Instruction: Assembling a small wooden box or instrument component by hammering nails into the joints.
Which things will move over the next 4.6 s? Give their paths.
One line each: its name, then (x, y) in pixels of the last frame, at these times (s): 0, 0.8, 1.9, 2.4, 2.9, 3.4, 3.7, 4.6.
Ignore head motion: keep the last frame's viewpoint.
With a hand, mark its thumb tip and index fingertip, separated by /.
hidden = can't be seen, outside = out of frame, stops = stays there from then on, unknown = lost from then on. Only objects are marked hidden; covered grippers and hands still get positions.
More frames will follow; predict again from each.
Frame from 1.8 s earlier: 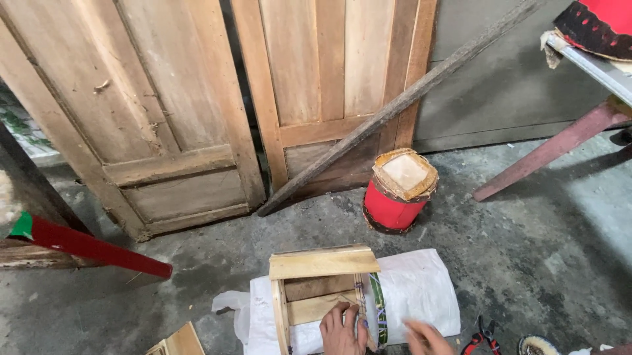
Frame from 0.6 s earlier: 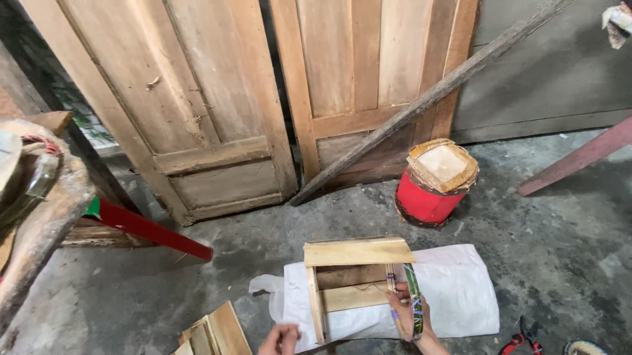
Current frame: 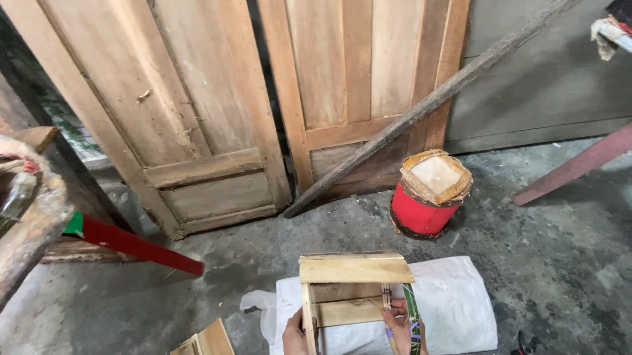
left hand: (313, 323)/(304, 309) (309, 315)/(309, 298) (314, 316)/(309, 296) (312, 314)/(308, 295) (317, 317)/(314, 298) (312, 312)/(308, 300) (313, 317)/(312, 304) (321, 318)/(318, 310)
right hand: (383, 313)/(389, 306) (382, 309)/(390, 303) (384, 312)/(389, 304) (384, 312)/(398, 303) (385, 314)/(397, 293) (383, 314)/(394, 298) (386, 313)/(396, 299) (393, 312)/(401, 293)

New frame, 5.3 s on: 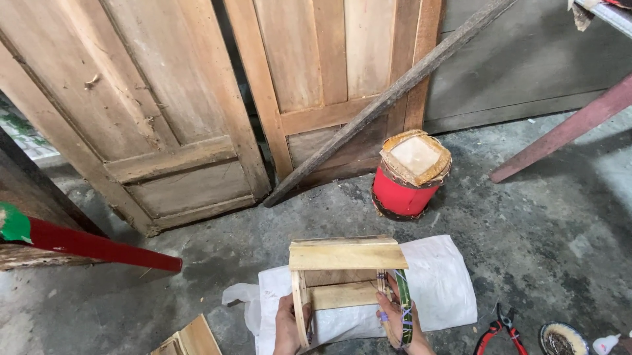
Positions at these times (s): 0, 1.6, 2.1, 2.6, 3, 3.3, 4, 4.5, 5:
wooden slat drum frame with hoops: (349, 286) (337, 279) (333, 278) (336, 278) (335, 277) (333, 281) (337, 281) (338, 280) (343, 278)
left hand: (307, 307)/(302, 293) (303, 297)/(295, 291) (297, 302)/(290, 295) (363, 339)/(366, 329) (374, 326)/(368, 302) (373, 325)/(366, 304) (373, 320)/(369, 305) (373, 319)/(369, 305) (382, 325)/(374, 305)
right hand: (378, 297)/(385, 276) (372, 294)/(376, 288) (369, 292)/(373, 289) (372, 292)/(376, 292) (373, 296)/(380, 285) (369, 298)/(378, 286) (369, 298)/(379, 287) (370, 299)/(380, 293) (374, 299)/(382, 293)

